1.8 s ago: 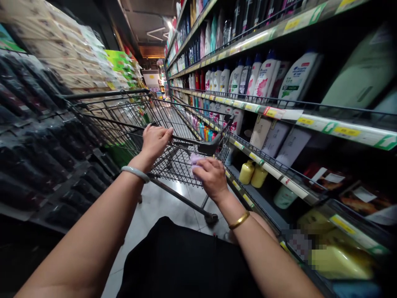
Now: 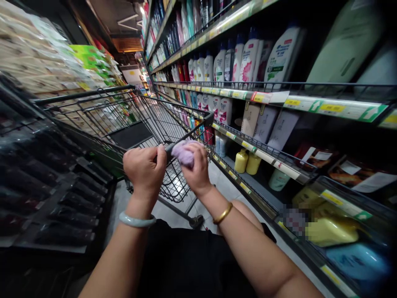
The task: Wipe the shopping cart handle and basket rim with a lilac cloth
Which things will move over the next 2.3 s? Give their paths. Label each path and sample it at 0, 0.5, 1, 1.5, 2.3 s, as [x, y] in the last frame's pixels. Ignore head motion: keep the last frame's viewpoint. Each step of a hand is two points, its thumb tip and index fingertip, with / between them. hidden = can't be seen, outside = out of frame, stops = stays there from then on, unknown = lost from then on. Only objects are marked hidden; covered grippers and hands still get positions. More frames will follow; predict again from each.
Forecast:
black wire shopping cart: [141, 139] [137, 145] [142, 146] [141, 149] [135, 150]
lilac cloth: [184, 153] [186, 150] [201, 143] [201, 148] [201, 155]
left hand: [162, 146]/[155, 165] [153, 152]/[148, 171] [140, 161]/[137, 179] [136, 161]/[131, 185] [155, 150]/[149, 171]
right hand: [189, 157]/[188, 145] [190, 153]/[188, 144] [200, 148]/[201, 139] [201, 154]/[203, 145] [200, 160]/[202, 152]

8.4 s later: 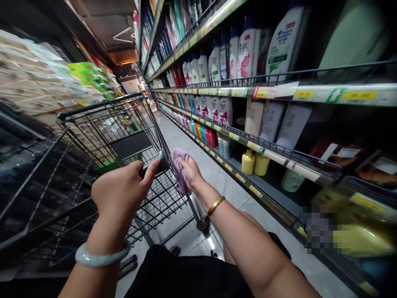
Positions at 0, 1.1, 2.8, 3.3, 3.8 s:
black wire shopping cart: [115, 170] [95, 183] [122, 162] [127, 160] [134, 160]
lilac cloth: [179, 168] [147, 151] [165, 176] [166, 178] [166, 167]
left hand: [156, 163]/[138, 182] [135, 199]/[119, 218] [142, 158]/[131, 161] [133, 162]/[125, 174] [124, 169]/[118, 180]
right hand: [177, 156]/[176, 155] [149, 158]/[148, 146] [161, 171]/[162, 164] [164, 171]/[166, 163] [164, 164]/[168, 156]

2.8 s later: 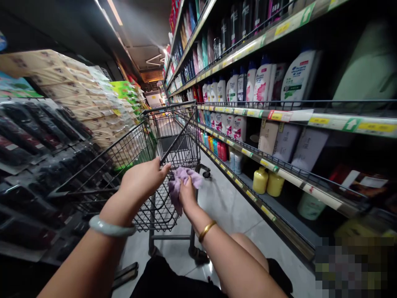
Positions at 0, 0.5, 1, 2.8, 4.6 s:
black wire shopping cart: [152, 166] [156, 165] [161, 165] [158, 168] [159, 173]
lilac cloth: [182, 183] [182, 185] [183, 175] [179, 170] hidden
left hand: [169, 164]/[158, 166] [161, 167]/[152, 176] [154, 172]/[146, 181] [155, 156]/[147, 151] [131, 172]/[120, 184]
right hand: [179, 178]/[180, 172] [181, 178]/[183, 171] [182, 171]/[186, 164] [172, 173]/[179, 158] unknown

